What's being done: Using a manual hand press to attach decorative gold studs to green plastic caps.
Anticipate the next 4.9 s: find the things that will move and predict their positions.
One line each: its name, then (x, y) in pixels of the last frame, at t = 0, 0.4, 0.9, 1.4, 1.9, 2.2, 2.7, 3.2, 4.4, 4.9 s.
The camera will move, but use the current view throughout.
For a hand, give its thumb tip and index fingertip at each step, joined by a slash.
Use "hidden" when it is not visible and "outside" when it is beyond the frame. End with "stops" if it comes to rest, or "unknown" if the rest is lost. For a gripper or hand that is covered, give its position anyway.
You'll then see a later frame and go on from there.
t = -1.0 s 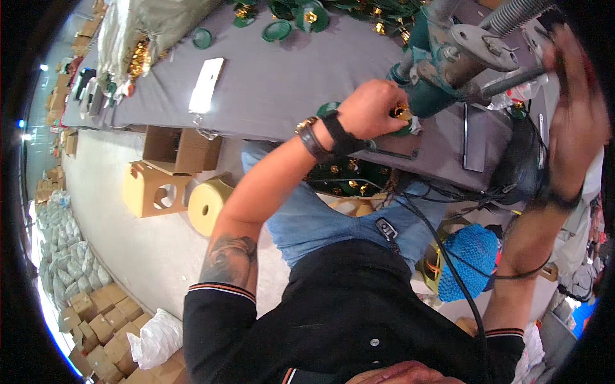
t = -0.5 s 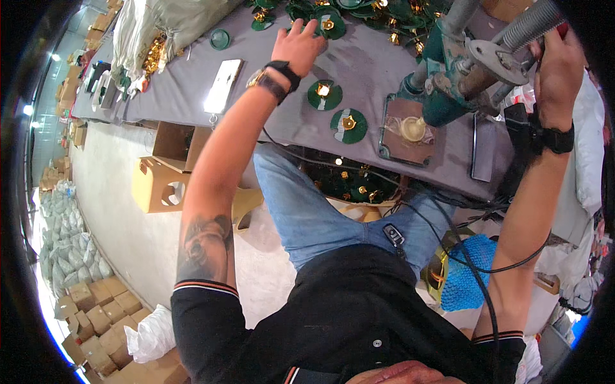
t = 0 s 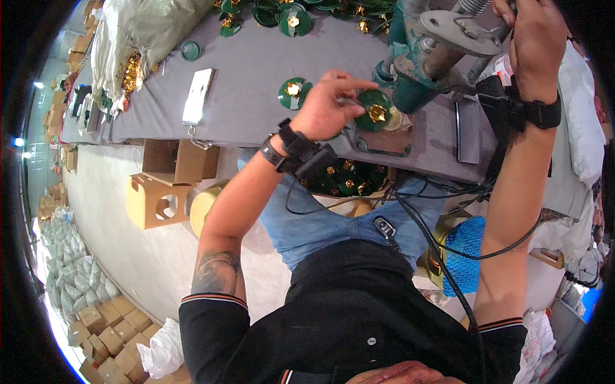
metal press lever with red grip: (492, 46) (486, 43) (505, 98) (503, 109) (494, 40) (481, 40) (482, 51) (463, 139) (494, 36) (489, 46)
green cap with gold stud: (373, 110) (385, 119) (383, 119) (384, 117) (313, 106) stops
green cap with gold stud: (294, 22) (294, 22) (294, 22) (294, 22) (294, 22) (294, 28) (385, 119) (381, 120) (321, 107) (321, 107)
green cap with gold stud: hidden hidden hidden hidden hidden hidden hidden hidden (302, 44) (360, 85)
left hand: (354, 109)/(368, 84) (371, 116)/(379, 100) (391, 124)/(382, 106) (382, 122)/(375, 104) (319, 56)/(310, 42) (305, 28)/(297, 20) (384, 118)/(378, 108) (391, 123)/(377, 108) (305, 56)/(299, 43) (367, 90)/(366, 76)

